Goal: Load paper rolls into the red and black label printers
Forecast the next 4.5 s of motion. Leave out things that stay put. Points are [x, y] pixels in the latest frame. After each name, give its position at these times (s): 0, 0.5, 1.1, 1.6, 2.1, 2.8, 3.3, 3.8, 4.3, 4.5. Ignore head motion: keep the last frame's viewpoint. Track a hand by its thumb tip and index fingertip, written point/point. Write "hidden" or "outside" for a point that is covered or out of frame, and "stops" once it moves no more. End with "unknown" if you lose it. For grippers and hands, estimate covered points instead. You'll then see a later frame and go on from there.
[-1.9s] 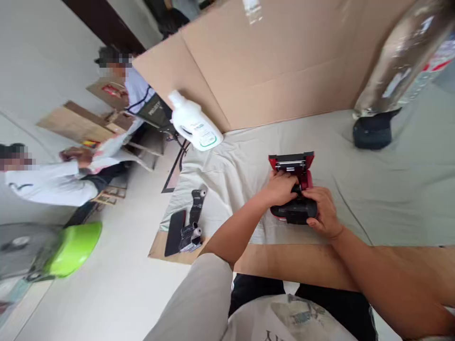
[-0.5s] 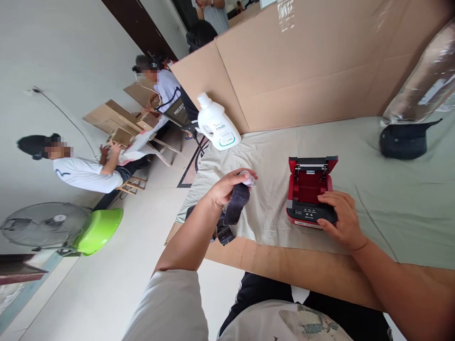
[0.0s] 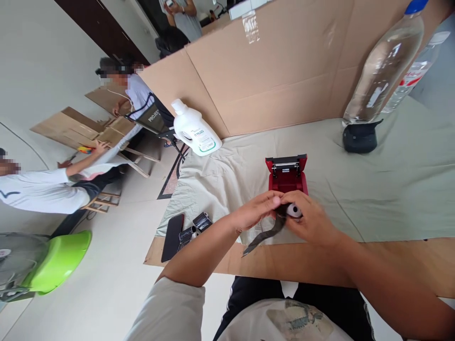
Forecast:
red label printer with black lid: [287, 180] [287, 180] [287, 180] [287, 180] [287, 180] [287, 180] [285, 190] [284, 191] [285, 189] [287, 188]
black paper roll with white end and long tail: [289, 210] [290, 192] [288, 190] [288, 193] [288, 194] [288, 186] [284, 192] [287, 194] hidden hidden
left hand: [285, 201]/[289, 201] [283, 192]/[284, 184] [282, 193]/[284, 189] [280, 191]/[288, 190] [276, 191]/[289, 189] [277, 190]/[281, 192] [266, 184]/[282, 182] [274, 176]/[273, 158] [274, 209]/[279, 192] [273, 208]/[279, 192]
right hand: [284, 212]/[280, 205] [293, 190]/[287, 187] [293, 193]/[289, 191] [301, 206]/[288, 204] [303, 206]/[290, 202] [290, 194]/[289, 185] [296, 194]/[288, 194] [300, 219]/[290, 213] [295, 215]/[293, 201] [294, 213]/[294, 197]

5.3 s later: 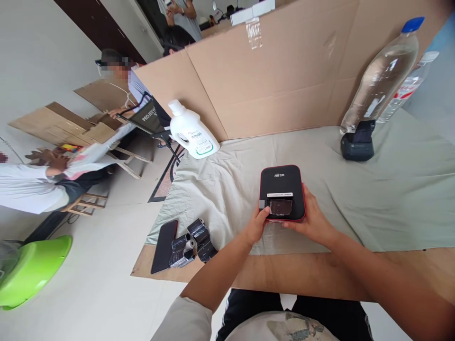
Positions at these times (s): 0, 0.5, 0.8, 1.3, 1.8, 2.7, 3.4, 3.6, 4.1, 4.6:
red label printer with black lid: [282, 193] [219, 156] [210, 158] stops
small black label printer: [357, 145] [357, 145] [357, 145] [357, 145] [327, 162] [270, 194] [276, 199] [277, 199] [284, 203] [281, 206]
left hand: [270, 205]/[277, 202] [207, 157]/[211, 156] [192, 159]/[198, 161] [253, 191]/[257, 190] [268, 197]/[271, 199] [270, 200]/[267, 189] [262, 190]/[274, 195] [263, 190]/[275, 196] [269, 196]/[275, 202] [269, 199]/[268, 201]
right hand: [282, 220]/[295, 182] [271, 252]/[264, 223] [270, 253]/[264, 223] [307, 174]/[315, 159] unknown

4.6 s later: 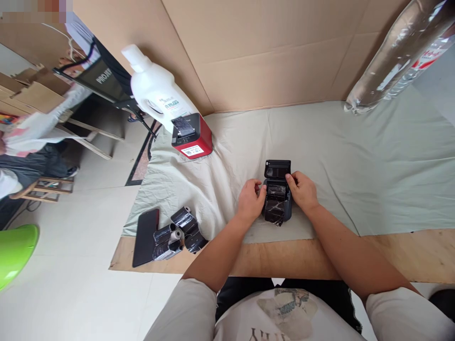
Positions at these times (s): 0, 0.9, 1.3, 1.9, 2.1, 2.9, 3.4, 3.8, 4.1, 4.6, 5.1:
small black label printer: [277, 192] [279, 195] [278, 194] [278, 193] [278, 193] [278, 194] [281, 197] [279, 200] stops
scratched black paper roll: [277, 191] [282, 189] [197, 215] [202, 214] stops
small white paper roll: [176, 237] [176, 237] [176, 237] [175, 236] [178, 237] [280, 192] [278, 193] hidden hidden hidden hidden
left hand: [264, 185]/[263, 187] [280, 192]/[284, 183] [204, 209]/[208, 201] [173, 240]/[177, 233] [181, 244]/[189, 234] [279, 195]/[281, 191] [280, 205]/[272, 187] [277, 206]/[260, 186] [278, 209]/[263, 186] [280, 218]/[260, 186] [258, 203]/[258, 189]
right hand: [287, 173]/[290, 183] [288, 172]/[289, 181] [288, 174]/[290, 182] [287, 173]/[290, 182] [287, 174]/[289, 181] [287, 175]/[286, 177] [297, 170]/[285, 168] [279, 187]/[284, 180] [277, 194]/[282, 182] [275, 195]/[278, 180] [275, 195]/[278, 179]

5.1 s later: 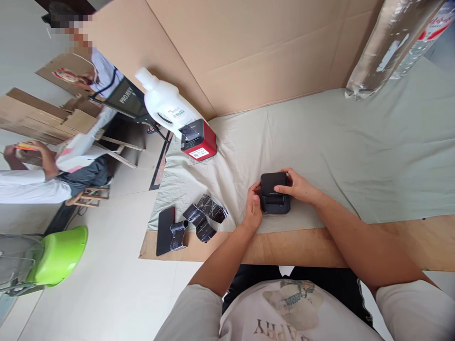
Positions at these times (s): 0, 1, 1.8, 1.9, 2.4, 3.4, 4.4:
red label printer with black lid: [198, 140] [198, 140] [197, 140] [198, 138] [266, 164] [282, 171] [282, 171]
small black label printer: [275, 193] [368, 115] stops
left hand: [257, 196]/[259, 183] [280, 209]/[285, 199] [209, 138]/[176, 135] [209, 137]/[178, 135] [276, 181]/[241, 153] [260, 193]/[265, 185] [261, 177]/[264, 178]
right hand: [274, 188]/[278, 173] [376, 94]/[384, 102] [294, 177]/[288, 167] [294, 177]/[289, 168] [282, 156]/[289, 144] [305, 169]/[289, 166] [287, 202]/[286, 189]

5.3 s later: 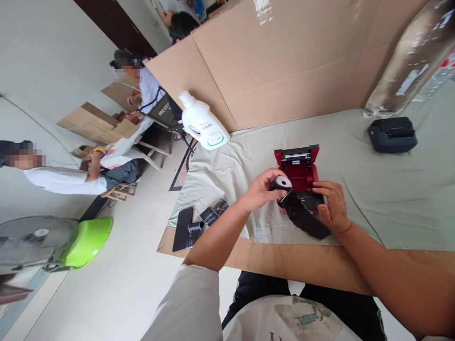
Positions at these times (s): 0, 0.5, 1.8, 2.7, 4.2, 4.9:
red label printer with black lid: [300, 182] [296, 185] [298, 177] [300, 184] [278, 178] [214, 152]
black paper roll with white end and long tail: [283, 185] [202, 203] [201, 196] stops
black paper roll with loose tail: [209, 215] [209, 215] [297, 185] [305, 187] hidden hidden
left hand: [286, 193]/[286, 180] [205, 200]/[208, 193] [297, 190]/[301, 181] [284, 170]/[288, 151] [254, 182]/[259, 173] [197, 153]/[201, 153]
right hand: [320, 204]/[312, 191] [318, 203]/[310, 192] [308, 206]/[305, 196] [301, 212]/[297, 206] [302, 200]/[300, 183] [295, 204]/[292, 196]

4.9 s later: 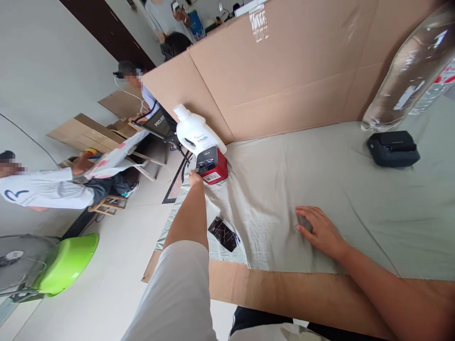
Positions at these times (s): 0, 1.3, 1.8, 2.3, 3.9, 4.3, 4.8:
small black label printer: [392, 150] [355, 156] [281, 209] [293, 210] [298, 215] stops
left hand: [192, 167]/[197, 167] [288, 209]/[290, 208] [274, 205]/[270, 190] [280, 202]/[281, 189] [283, 205]/[287, 197] [286, 210]/[285, 201] [296, 211]/[288, 202]
right hand: [299, 224]/[295, 215] [348, 167]/[365, 146] [285, 228]/[293, 197] [292, 214]/[307, 185] [319, 194]/[307, 199] [307, 198]/[306, 205] [307, 200]/[306, 203]

